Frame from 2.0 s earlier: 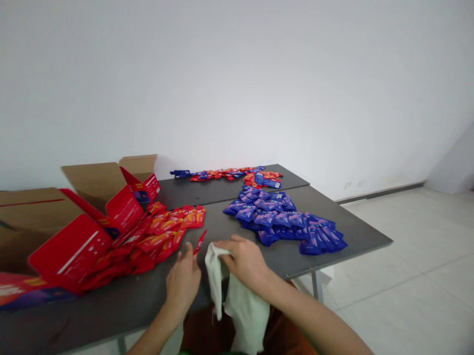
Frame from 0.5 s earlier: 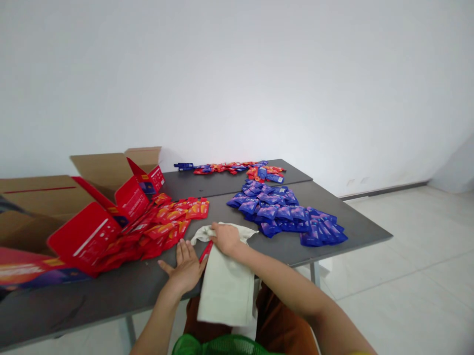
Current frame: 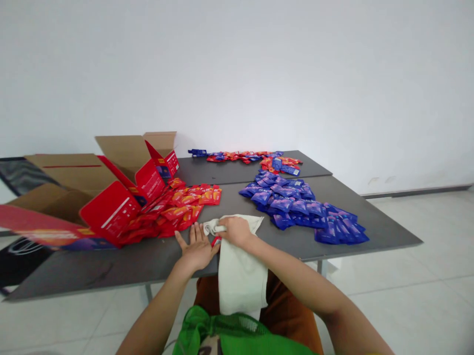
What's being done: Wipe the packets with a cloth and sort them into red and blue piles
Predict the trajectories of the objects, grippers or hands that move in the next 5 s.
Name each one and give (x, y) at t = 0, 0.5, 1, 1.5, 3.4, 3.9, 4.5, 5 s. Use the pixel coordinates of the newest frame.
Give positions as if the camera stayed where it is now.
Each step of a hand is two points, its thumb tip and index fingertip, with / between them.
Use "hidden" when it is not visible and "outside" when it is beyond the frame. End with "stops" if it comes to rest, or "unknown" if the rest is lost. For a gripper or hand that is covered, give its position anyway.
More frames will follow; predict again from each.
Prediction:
pale green cloth: (241, 266) (265, 263) (258, 254) (259, 251) hidden hidden (248, 232) (254, 247)
red packet: (216, 242) (226, 232) (176, 214) (147, 205) hidden hidden hidden hidden
red packet: hidden hidden hidden hidden hidden hidden (234, 163) (226, 158)
red packet: hidden hidden hidden hidden hidden hidden (238, 169) (222, 171)
blue packet: (276, 164) (276, 164) (276, 164) (276, 164) (276, 164) (275, 157) (245, 162) (243, 167)
left hand: (217, 241)/(205, 228) (220, 242)/(214, 231) (179, 220)/(180, 214) (143, 201)/(141, 201) unknown
right hand: (217, 234)/(219, 228) (246, 244)/(248, 238) (250, 240)/(253, 236) (250, 240)/(253, 237) unknown

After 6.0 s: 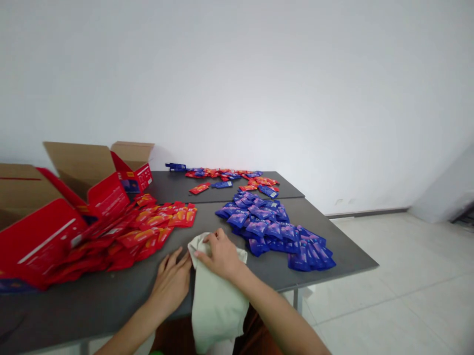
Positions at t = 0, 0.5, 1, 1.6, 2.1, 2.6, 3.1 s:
pale green cloth: (218, 293) (220, 286) (214, 288) (216, 283) (215, 290) (210, 297) (224, 311)
red packet: (198, 251) (197, 249) (193, 246) (192, 245) hidden hidden (204, 261)
left hand: (186, 267)/(198, 257) (185, 270)/(200, 252) (177, 272)/(194, 251) (174, 275)/(195, 251) (182, 272)/(196, 258) (186, 268)/(195, 255) (196, 264)/(204, 249)
right hand: (197, 254)/(207, 239) (199, 276)/(203, 251) (188, 283)/(194, 253) (200, 279)/(197, 256) (197, 281)/(193, 258) (192, 264)/(194, 244) (230, 262)/(228, 269)

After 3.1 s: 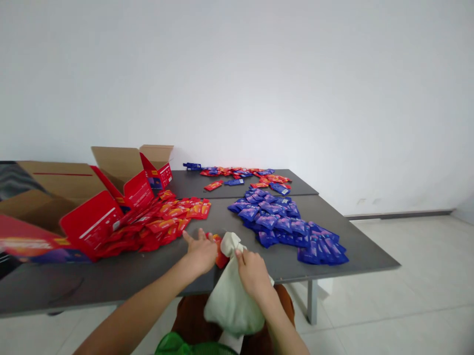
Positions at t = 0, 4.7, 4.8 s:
pale green cloth: (235, 291) (223, 260) (210, 267)
red packet: (213, 185) (197, 249) (206, 245)
left hand: (211, 250)/(217, 238) (193, 252)/(196, 249) (205, 253)/(206, 250)
right hand: (240, 249)/(239, 256) (240, 218)/(230, 213) (208, 243)/(207, 234)

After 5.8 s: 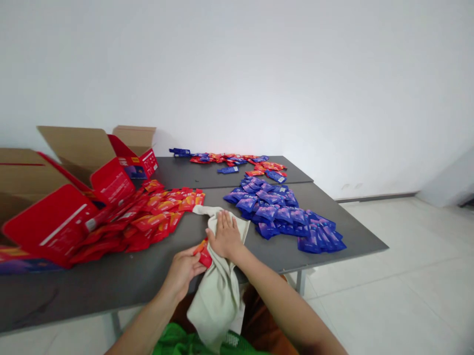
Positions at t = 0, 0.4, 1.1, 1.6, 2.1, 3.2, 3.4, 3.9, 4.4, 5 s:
pale green cloth: (219, 276) (218, 262) (217, 277) (214, 263) (217, 270) (227, 277) (233, 262) (231, 266) (232, 268) (227, 239)
red packet: (204, 253) (198, 251) (200, 246) (201, 243) (186, 256) (196, 248) (202, 246) (118, 174) (164, 188) hidden
left hand: (206, 255)/(210, 245) (203, 257)/(206, 248) (204, 256)/(208, 247) (186, 268)/(195, 252) (188, 279)/(186, 272) (198, 250)/(184, 241) (197, 255)/(189, 249) (116, 180)/(115, 181) (171, 182)/(165, 187) (221, 162)/(215, 165)
right hand: (207, 231)/(219, 215) (203, 239)/(199, 224) (203, 234)/(202, 221) (224, 214)/(215, 223) (193, 256)/(190, 237) (226, 249)/(215, 242) (239, 249)/(229, 236) (243, 253)/(232, 236) (233, 254)/(228, 238) (223, 262)/(215, 247)

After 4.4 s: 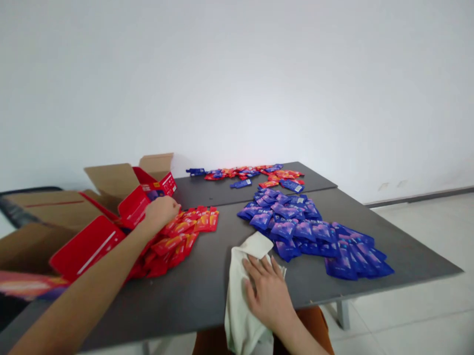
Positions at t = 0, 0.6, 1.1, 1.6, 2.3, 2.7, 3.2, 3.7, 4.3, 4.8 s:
pale green cloth: (247, 293) (241, 259) (243, 277) (245, 299) (242, 293) (242, 288) (236, 292) (241, 289) (235, 287) (264, 276)
blue packet: (241, 183) (241, 183) (244, 180) hidden hidden hidden (209, 281) hidden hidden (228, 249)
left hand: (184, 202)/(180, 207) (232, 176)/(227, 179) (241, 185)/(237, 181) unknown
right hand: (247, 277)/(242, 257) (238, 285)/(229, 268) unknown

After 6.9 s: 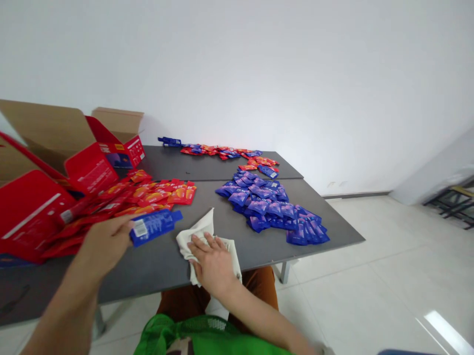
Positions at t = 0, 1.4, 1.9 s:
pale green cloth: (207, 251) (235, 233) hidden
right hand: (191, 261)/(188, 246) (223, 230)/(221, 229) unknown

